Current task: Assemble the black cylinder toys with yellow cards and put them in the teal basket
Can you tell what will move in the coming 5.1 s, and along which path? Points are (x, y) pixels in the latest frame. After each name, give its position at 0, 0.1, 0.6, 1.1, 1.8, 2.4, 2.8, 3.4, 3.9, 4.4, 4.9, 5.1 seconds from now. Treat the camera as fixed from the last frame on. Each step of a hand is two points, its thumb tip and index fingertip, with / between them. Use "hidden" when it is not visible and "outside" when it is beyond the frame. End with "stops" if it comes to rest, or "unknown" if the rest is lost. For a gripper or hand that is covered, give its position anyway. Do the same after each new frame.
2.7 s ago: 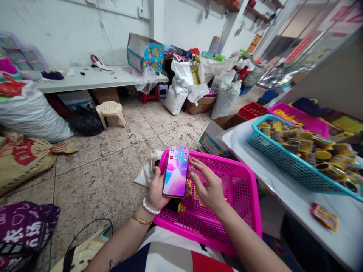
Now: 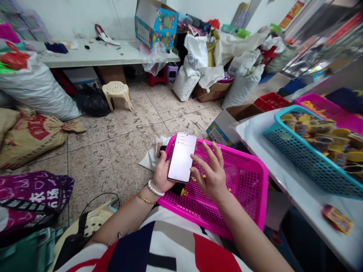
right hand: (193, 167)/(192, 156) (193, 167)/(191, 156) (195, 165)/(195, 154) (197, 163)/(198, 151) unknown

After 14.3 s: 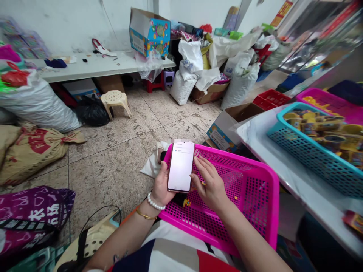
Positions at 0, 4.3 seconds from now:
smartphone: (181, 166) outside
pink perforated plastic basket: (220, 197) (192, 190)
left hand: (165, 160)/(183, 157) outside
right hand: (193, 175)/(194, 158) (212, 155)/(218, 135)

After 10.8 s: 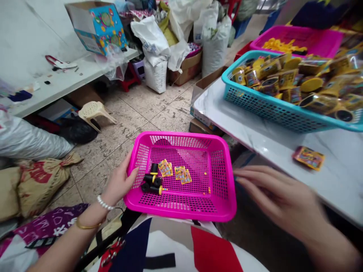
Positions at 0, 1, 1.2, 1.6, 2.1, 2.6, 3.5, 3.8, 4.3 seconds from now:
pink perforated plastic basket: (180, 175) (159, 173) stops
small yellow printed card: (180, 173) (165, 161) (159, 153) (158, 157) (157, 158) (159, 161) (144, 157) (147, 158) (148, 156)
black cylinder toy with yellow cap: (150, 178) (150, 178) hidden hidden hidden hidden hidden (158, 176) (165, 167)
left hand: (138, 168)/(131, 151) (149, 144)/(153, 145) (154, 153)/(156, 153) (155, 157)/(156, 164) (154, 157)/(155, 164) (155, 159)/(160, 159) (141, 155)/(142, 156) (144, 155)/(146, 156) (144, 154)/(144, 155)
right hand: (246, 183)/(237, 175) (170, 159)/(171, 159) (166, 154)/(169, 153) (157, 156)/(162, 159) (160, 155)/(164, 159) (164, 153)/(168, 162) (153, 178)/(146, 173) (154, 178)/(154, 176) (161, 172)/(159, 165)

